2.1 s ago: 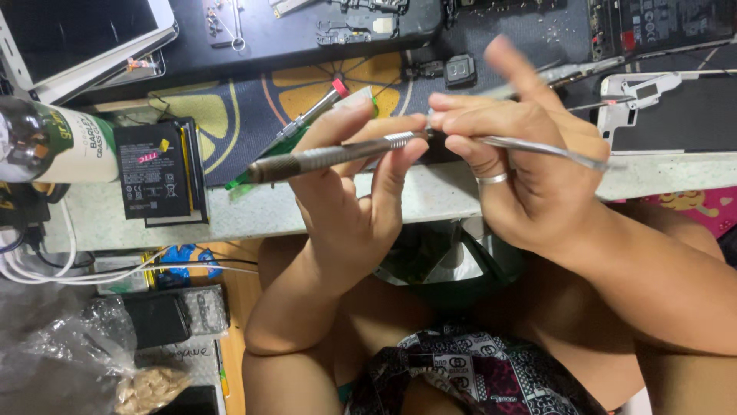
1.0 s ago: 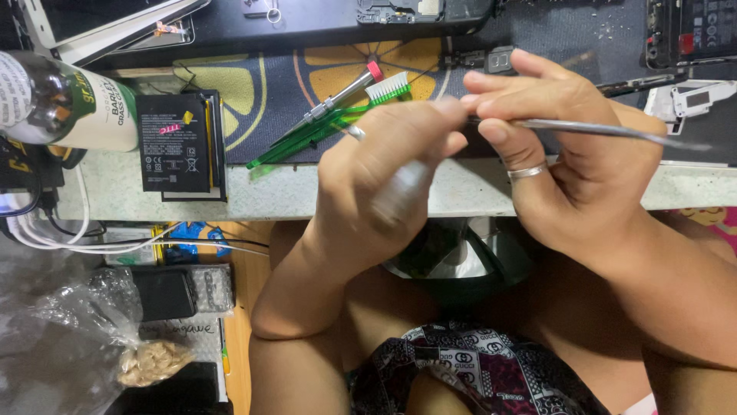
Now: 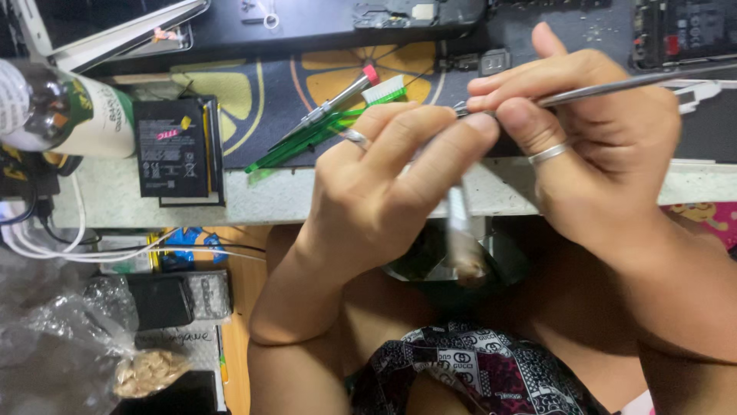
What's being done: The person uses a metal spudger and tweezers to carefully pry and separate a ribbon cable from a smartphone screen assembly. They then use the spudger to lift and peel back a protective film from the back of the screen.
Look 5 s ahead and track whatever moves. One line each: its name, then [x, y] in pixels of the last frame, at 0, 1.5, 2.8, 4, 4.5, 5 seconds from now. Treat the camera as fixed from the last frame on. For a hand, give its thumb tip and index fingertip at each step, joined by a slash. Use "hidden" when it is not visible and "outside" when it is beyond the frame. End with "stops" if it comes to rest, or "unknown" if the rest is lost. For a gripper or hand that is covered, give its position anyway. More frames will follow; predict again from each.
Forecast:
ribbed metal spudger: [458, 213] [384, 53] [347, 133] [341, 164] [323, 170] [339, 184]
curved metal tweezers: [622, 84] [616, 94] [610, 100] [599, 89] [607, 91] [600, 93]
left hand: [450, 145]/[482, 115] [443, 100]/[397, 43] [421, 126]/[389, 73] [422, 139]/[395, 150] [415, 139]/[390, 135] [423, 149]/[394, 164]
right hand: [514, 97]/[505, 107] [527, 97]/[514, 119] [531, 104]/[522, 117] [532, 83]/[527, 109] [530, 90]/[524, 115] [526, 92]/[524, 114]

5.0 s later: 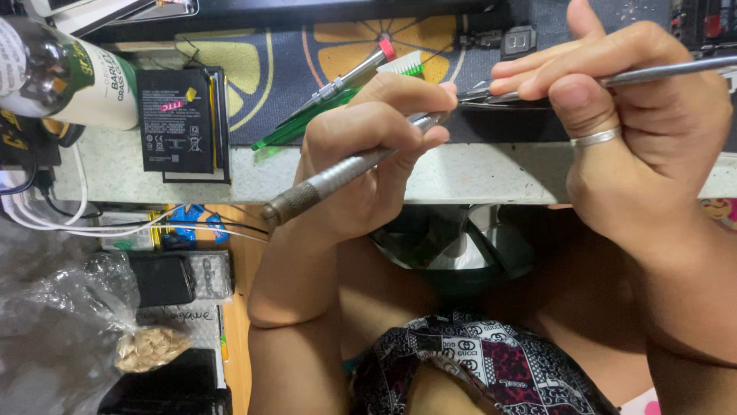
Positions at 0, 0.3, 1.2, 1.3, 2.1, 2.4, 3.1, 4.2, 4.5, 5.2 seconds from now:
ribbed metal spudger: [351, 169] [365, 180] [361, 174] [380, 201] [360, 70] [366, 186] [345, 56] [337, 139] [343, 148] [360, 155]
curved metal tweezers: [645, 75] [644, 77] [644, 86] [644, 85] [637, 86] [646, 88] [639, 99] [664, 116] [645, 92] [645, 102]
smartphone frame with silver inner plate: [476, 91] [477, 92] [477, 95] [480, 92] [476, 94] [479, 95] [474, 99] [649, 56] [672, 48] [660, 51]
left hand: [442, 135]/[411, 149] [437, 130]/[414, 146] [438, 134]/[420, 149] [433, 140]/[423, 150] [444, 94]/[400, 69] [439, 136]/[412, 152] [439, 93]/[385, 57] [438, 122]/[393, 119] [441, 127]/[402, 123] [451, 136]/[419, 133]
right hand: [562, 73]/[555, 98] [561, 74]/[554, 99] [554, 79]/[547, 108] [555, 77]/[549, 106] [551, 81]/[546, 105] [554, 81]/[551, 104] [550, 95]/[537, 116] [557, 101]/[538, 106] [553, 88]/[537, 90] [551, 97]/[541, 95]

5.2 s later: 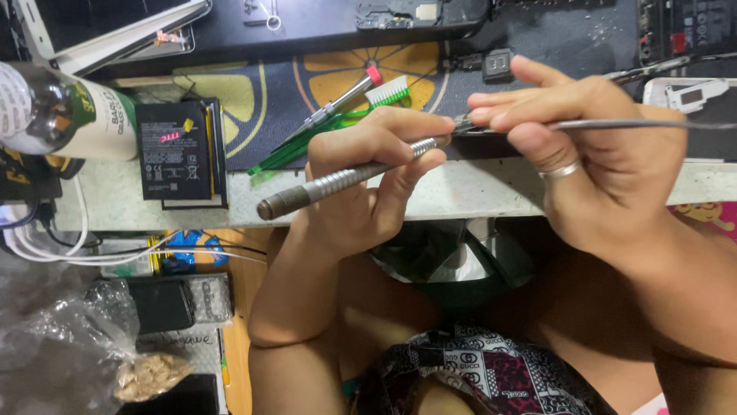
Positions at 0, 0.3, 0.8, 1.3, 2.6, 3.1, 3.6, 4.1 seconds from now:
ribbed metal spudger: [351, 178] [363, 198] [406, 240] [364, 136] [335, 102] [340, 206] [381, 225] [349, 138]
smartphone frame with silver inner plate: [613, 78] [625, 74] [629, 75] [624, 76] [616, 77] stops
left hand: [436, 157]/[406, 155] [443, 165]/[415, 176] [454, 181]/[426, 189] [450, 132]/[407, 112] [427, 127]/[379, 100] [433, 168]/[389, 175] [447, 167]/[414, 187] [440, 135]/[394, 119]
right hand: [522, 120]/[514, 118] [532, 110]/[528, 118] [529, 108]/[529, 114] [525, 109]/[525, 115] [518, 113]/[515, 118] [521, 108]/[521, 116] [514, 109]/[518, 124] [511, 111]/[514, 122]

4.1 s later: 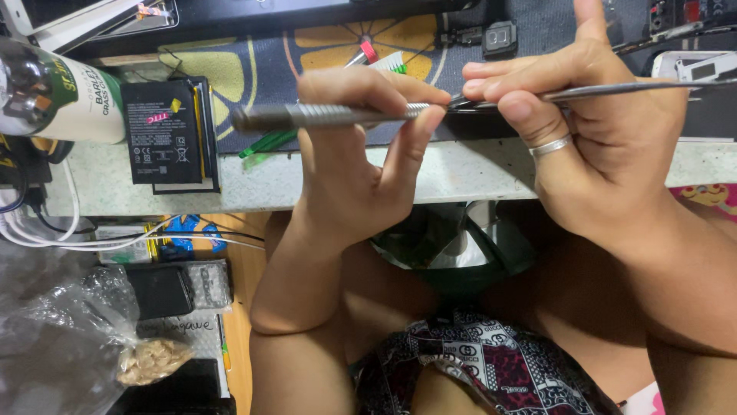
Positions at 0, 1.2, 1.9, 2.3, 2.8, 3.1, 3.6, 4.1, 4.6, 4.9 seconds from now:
ribbed metal spudger: [340, 114] [341, 113] [346, 126] [380, 182] [379, 175] [344, 102] [341, 133] [352, 179] [336, 87] [321, 154]
curved metal tweezers: [599, 89] [650, 48] [660, 92] [577, 96] [592, 64] [603, 70] [581, 87] [586, 85] [585, 97] [588, 98]
smartphone frame with silver inner plate: [626, 47] [473, 87] [631, 32] [608, 34] [621, 32] [622, 33] [608, 47] [606, 39] [596, 47] [593, 49]
left hand: [436, 111]/[386, 92] [429, 102]/[383, 88] [438, 114]/[388, 99] [445, 132]/[422, 139] [447, 128]/[413, 129] [431, 106]/[383, 89] [431, 114]/[386, 108] [432, 135]/[389, 146] [420, 109]/[368, 93] [401, 125]/[344, 119]
right hand: [511, 84]/[515, 96] [617, 57]/[572, 78] [544, 94]/[545, 86] [497, 85]/[493, 84] [507, 65]/[499, 80] [510, 71]/[500, 83] [504, 81]/[496, 91] [508, 86]/[505, 94] [501, 93]/[503, 106] [508, 90]/[510, 111]

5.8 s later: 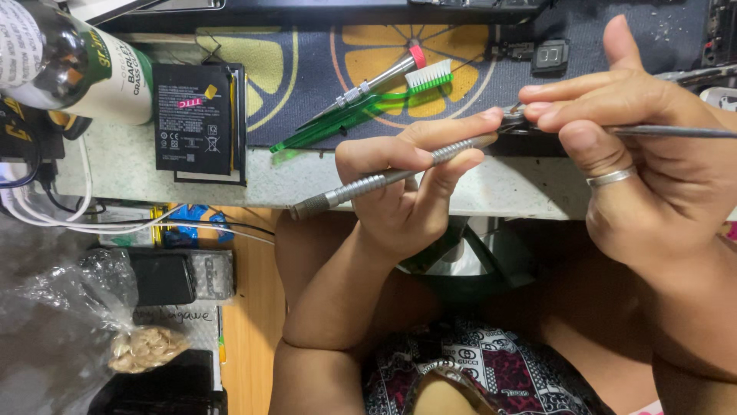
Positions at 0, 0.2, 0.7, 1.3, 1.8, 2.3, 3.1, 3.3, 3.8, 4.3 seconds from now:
ribbed metal spudger: [391, 175] [389, 171] [367, 177] [394, 165] [391, 99] [388, 210] [415, 212] [399, 200] [481, 213] [484, 184]
curved metal tweezers: [656, 130] [661, 124] [667, 124] [665, 138] [665, 143] [666, 184] [660, 193] [667, 173] [664, 152] hidden
smartphone frame with silver inner plate: [674, 78] [686, 77] [703, 82] [688, 83] [675, 82] [653, 89] [637, 87] [648, 83] [681, 93] [653, 90]
black screen panel with ribbon cable: hidden hidden hidden hidden hidden [521, 153] [515, 159] [514, 150] [574, 145] [632, 141]
left hand: [472, 158]/[419, 148] [469, 155]/[415, 145] [448, 157]/[388, 147] [474, 143]/[426, 138] [462, 121]/[416, 107] [467, 172]/[424, 185] [487, 167]/[451, 165] [475, 159]/[444, 163] [495, 168]/[499, 144] [501, 130]/[508, 122]
right hand: [574, 115]/[568, 138] [578, 110]/[574, 130] [591, 109]/[583, 133] [585, 119]/[577, 139] [585, 127]/[581, 147] [573, 152]/[564, 157] [562, 148]/[554, 153] [574, 143]/[564, 152] [564, 132]/[555, 137] outside/[717, 139]

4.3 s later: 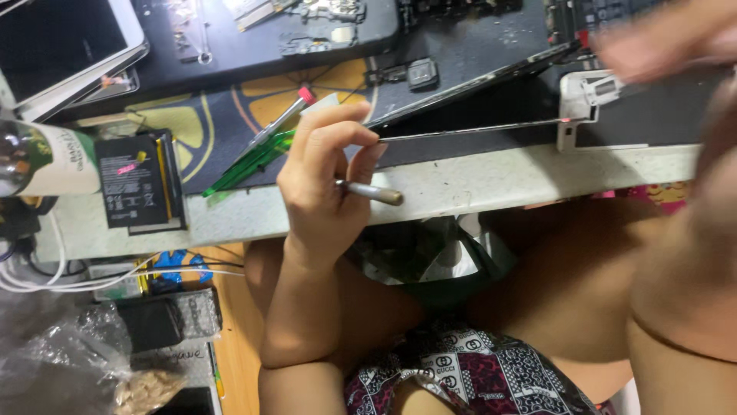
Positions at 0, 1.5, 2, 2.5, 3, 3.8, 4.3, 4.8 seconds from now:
ribbed metal spudger: [366, 190] [432, 249] [425, 244] [380, 221] [369, 145] [370, 157] [361, 158] [358, 151]
smartphone frame with silver inner plate: [478, 84] [472, 36] [509, 18] [521, 22] [457, 64] [474, 67] [490, 72] [500, 89]
black screen panel with ribbon cable: [478, 129] [513, 76] [543, 57] [550, 57] hidden hidden [530, 106] [577, 119]
left hand: [375, 142]/[364, 135] [405, 171]/[422, 165] [400, 158]/[422, 148] [405, 143]/[406, 128] [410, 151]/[391, 110] [421, 153]/[387, 104] [400, 135]/[386, 90] [436, 210]/[377, 135]
right hand: [538, 117]/[529, 115] [468, 132]/[407, 15] [452, 146]/outside [470, 148]/outside [493, 164]/[420, 56] [475, 173]/[432, 40] [455, 164]/[436, 40] [451, 185]/[441, 134]

